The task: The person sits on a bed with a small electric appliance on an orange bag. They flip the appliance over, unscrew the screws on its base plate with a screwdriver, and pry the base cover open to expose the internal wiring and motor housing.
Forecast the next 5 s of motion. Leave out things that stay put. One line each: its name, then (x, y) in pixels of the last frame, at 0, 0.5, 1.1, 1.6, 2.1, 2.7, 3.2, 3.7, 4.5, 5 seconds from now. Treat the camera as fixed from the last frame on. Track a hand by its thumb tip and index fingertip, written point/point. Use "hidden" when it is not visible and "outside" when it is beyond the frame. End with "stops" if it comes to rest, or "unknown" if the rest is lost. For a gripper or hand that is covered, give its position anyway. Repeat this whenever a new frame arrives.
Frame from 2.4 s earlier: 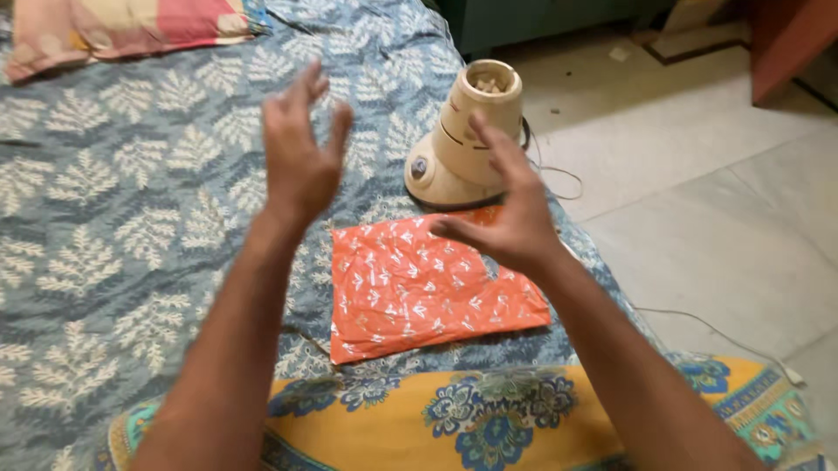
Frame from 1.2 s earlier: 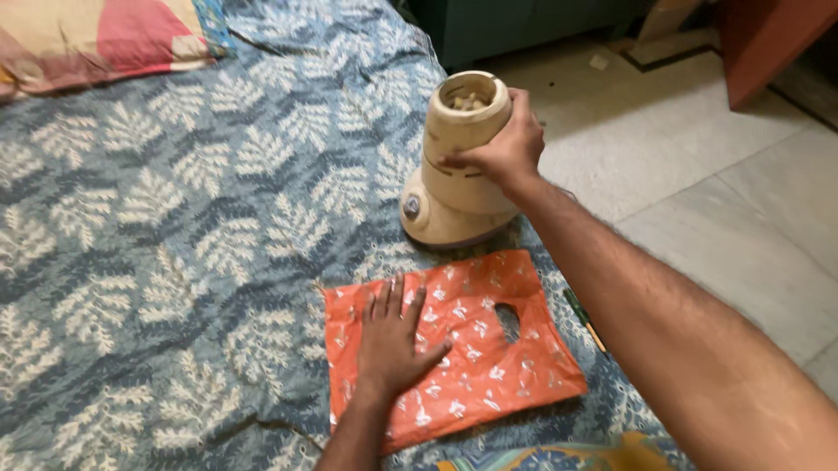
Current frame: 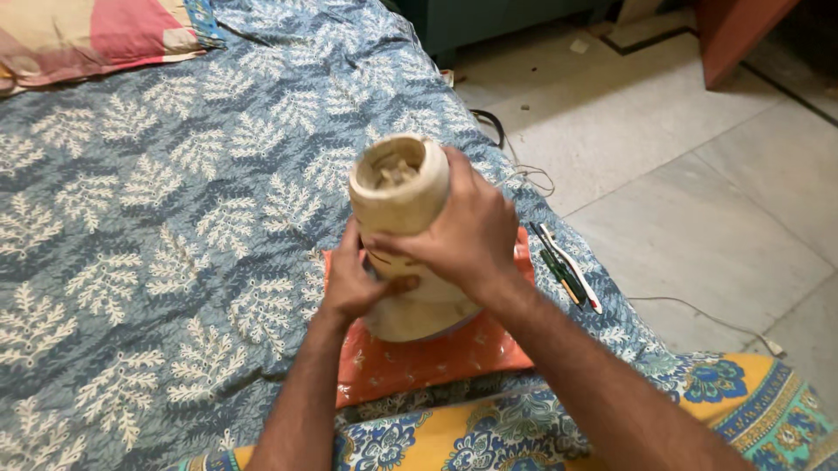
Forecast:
cream mixer grinder body: (406, 251) (371, 205) (360, 183) (401, 158) (419, 212) (413, 225) (411, 237) (418, 239) (422, 225) (427, 224)
blue vented base cover: (426, 336) (388, 266) (391, 245) (411, 241) (417, 282) (440, 290) (452, 328) (449, 314) (440, 302) (449, 302)
left hand: (418, 283)/(386, 209) (338, 207)/(322, 208) (373, 265)/(335, 211) (368, 281)/(339, 205) (372, 298)/(338, 251) (384, 303)/(375, 266) (389, 332)/(391, 298) (390, 326)/(390, 299) (393, 305)/(358, 267) (400, 302)/(372, 273)
right hand: (378, 236)/(434, 157) (405, 196)/(404, 168) (428, 236)/(436, 184) (458, 238)/(475, 190) (455, 284)/(466, 241) (406, 226)/(409, 196) (394, 222)/(400, 195) (405, 223)/(408, 194) (470, 292)/(468, 229) (476, 290)/(482, 236)

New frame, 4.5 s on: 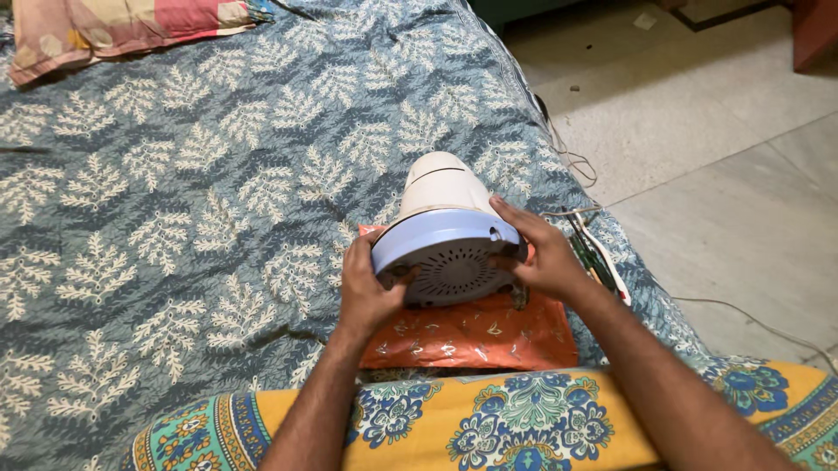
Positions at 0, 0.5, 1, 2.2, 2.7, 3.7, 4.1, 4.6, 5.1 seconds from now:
cream mixer grinder body: (443, 191) (448, 189) (422, 192) (417, 205) stops
blue vented base cover: (449, 263) (457, 263) (421, 259) (454, 365) stops
beige power cord with plug: (576, 170) (576, 170) (576, 170) (550, 111) (583, 199) (440, 281) (461, 293) (422, 327) outside
left hand: (414, 272)/(382, 233) (419, 268)/(393, 238) (403, 279)/(368, 203) (546, 133)/(525, 148) (497, 312)/(485, 313) (274, 375)/(280, 371) (416, 260)/(423, 279) (285, 363)/(298, 374) (202, 306)/(225, 331)
right hand: (491, 264)/(493, 199) (498, 264)/(508, 208) (459, 266)/(462, 201) (485, 211)/(475, 199) (612, 116)/(540, 132) (460, 210)/(464, 202) (376, 422)/(376, 385) (590, 212)/(586, 228) (544, 291)/(438, 258)

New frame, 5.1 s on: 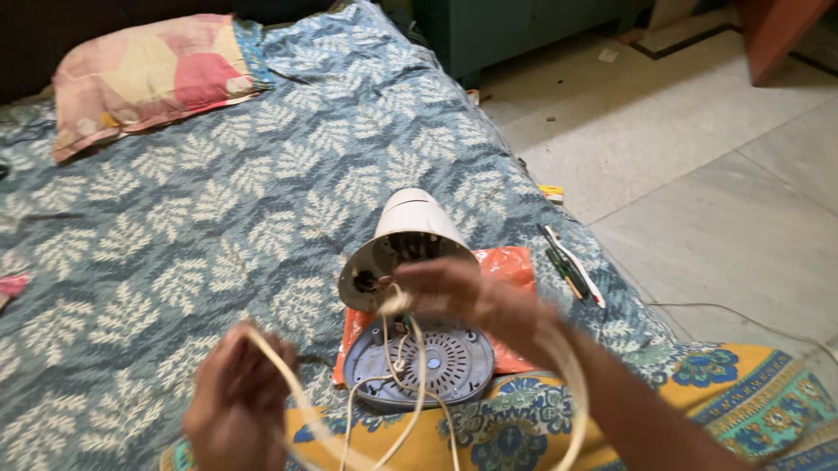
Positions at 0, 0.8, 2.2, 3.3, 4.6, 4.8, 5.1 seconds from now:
blue vented base cover: (422, 364) (422, 364) (422, 364) (422, 364) (391, 293) (390, 285) (391, 280)
beige power cord with plug: (321, 425) (483, 212) (594, 350) (433, 128) (429, 163) stops
left hand: (227, 332)/(247, 352) (395, 349)/(394, 307) (439, 435)/(434, 423) (343, 293)/(334, 290) (367, 326)/(341, 299) (359, 313)/(332, 293) (365, 303)/(329, 281)
right hand: (501, 291)/(420, 276) outside/(706, 222) (532, 261)/(515, 297) (475, 154)/(472, 100) (485, 296)/(487, 285) (481, 285)/(483, 275) (479, 279)/(493, 257)

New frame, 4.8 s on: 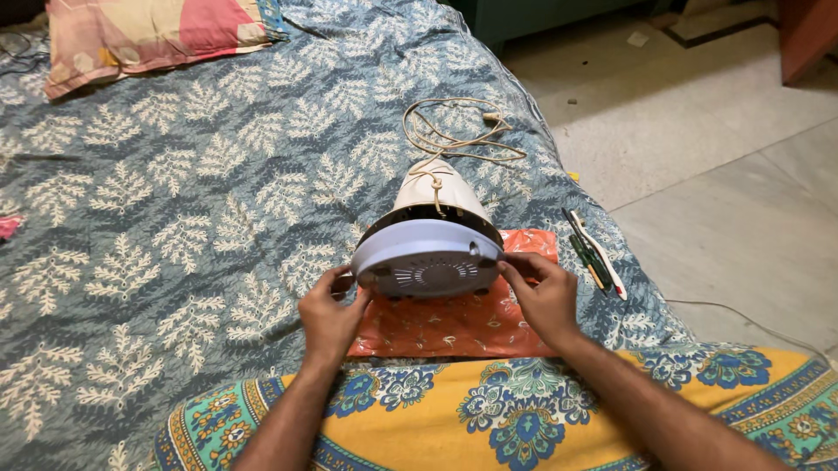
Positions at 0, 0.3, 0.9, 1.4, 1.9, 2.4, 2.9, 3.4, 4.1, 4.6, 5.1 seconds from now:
blue vented base cover: (427, 262) (429, 257) (437, 258) (438, 249) (445, 252) (448, 267) (462, 300) (455, 304) (436, 265) (437, 256) (441, 257)
left hand: (372, 286)/(344, 263) (379, 277)/(341, 251) (387, 281)/(369, 243) (391, 264)/(375, 241) (398, 271)/(380, 239) (393, 291)/(374, 244) (397, 330)/(402, 295) (396, 329)/(397, 306) (370, 275)/(352, 248) (371, 264)/(359, 257) (377, 269)/(368, 248)
right hand: (502, 268)/(504, 257) (500, 261)/(516, 239) (505, 259)/(507, 232) (510, 248)/(511, 228) (515, 254)/(512, 230) (510, 272)/(517, 239) (528, 289)/(524, 265) (535, 294)/(524, 271) (510, 260)/(510, 236) (504, 251)/(514, 228) (504, 255)/(509, 221)

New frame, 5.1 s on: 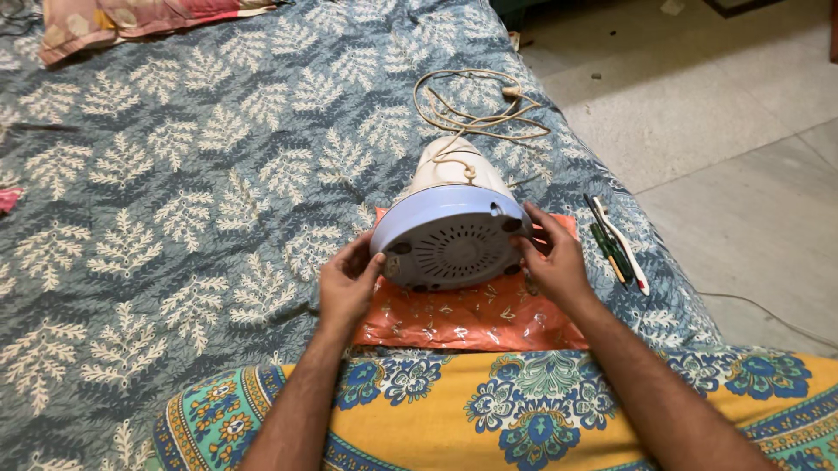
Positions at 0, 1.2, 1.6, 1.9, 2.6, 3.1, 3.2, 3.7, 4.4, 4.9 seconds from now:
cream mixer grinder body: (456, 170) (452, 162) (454, 164) (451, 160) (466, 169) (465, 179) (462, 184) (445, 188) (477, 167) (475, 145)
blue vented base cover: (452, 242) (452, 240) (449, 247) (449, 250) (442, 258) (424, 263) (418, 266) (398, 267) (437, 252) (444, 231)
beige power cord with plug: (474, 110) (474, 110) (474, 110) (475, 110) (493, 116) (504, 128) (501, 128) (494, 128) (502, 128) (505, 120)
left hand: (384, 253)/(375, 230) (381, 251)/(379, 227) (374, 261)/(372, 233) (374, 262)/(372, 233) (365, 267)/(368, 241) (354, 274)/(355, 251) (348, 275)/(348, 252) (332, 278)/(320, 257) (361, 262)/(361, 249) (366, 238)/(369, 235)
right hand: (519, 241)/(526, 205) (524, 245)/(529, 209) (525, 181)/(513, 173) (465, 182)/(472, 182) (525, 194)/(515, 202) (533, 247)/(526, 245) (530, 251)/(522, 249) (510, 232)/(503, 239) (510, 258)/(506, 241) (518, 228)/(516, 226)

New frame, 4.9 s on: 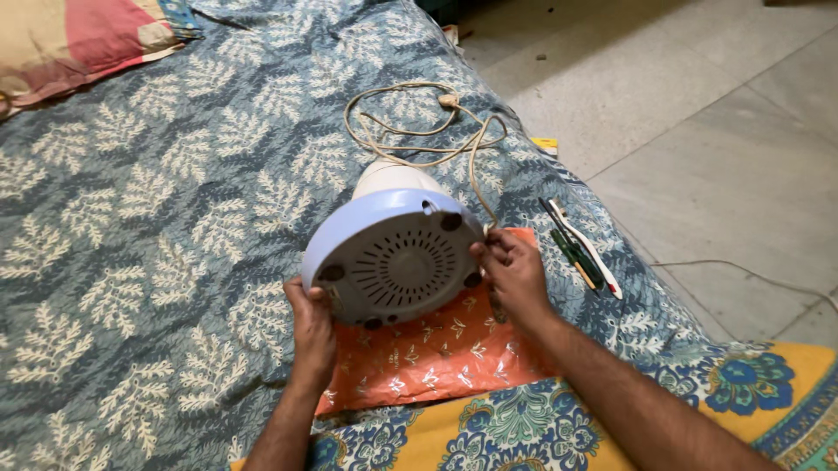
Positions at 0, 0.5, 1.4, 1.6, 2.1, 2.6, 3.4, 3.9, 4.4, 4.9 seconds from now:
cream mixer grinder body: (395, 182) hidden hidden hidden hidden hidden hidden hidden hidden (397, 277)
blue vented base cover: (397, 262) (375, 195) (403, 216) (402, 216) (409, 215) (434, 244) (436, 303) (421, 305) (417, 300) (380, 277)
beige power cord with plug: (439, 133) (373, 154) (373, 154) (373, 154) (373, 154) (373, 154) (373, 154) (373, 154) (373, 154) (426, 150)
left hand: (311, 288)/(319, 279) (224, 223)/(244, 227) (320, 221)/(330, 233) (321, 224)/(336, 233) (333, 222)/(335, 232) (376, 255)/(364, 256) (386, 325)/(339, 278) (362, 300)/(331, 260) (339, 298)/(320, 266) (302, 271)/(289, 242)
right hand: (474, 245)/(474, 241) (519, 156)/(511, 174) (523, 172)/(509, 206) (486, 271)/(473, 267) (433, 321)/(434, 303) (464, 259)/(465, 244) (430, 289)/(426, 281) (426, 289)/(422, 282) (532, 251)/(527, 247) (512, 260)/(506, 252)

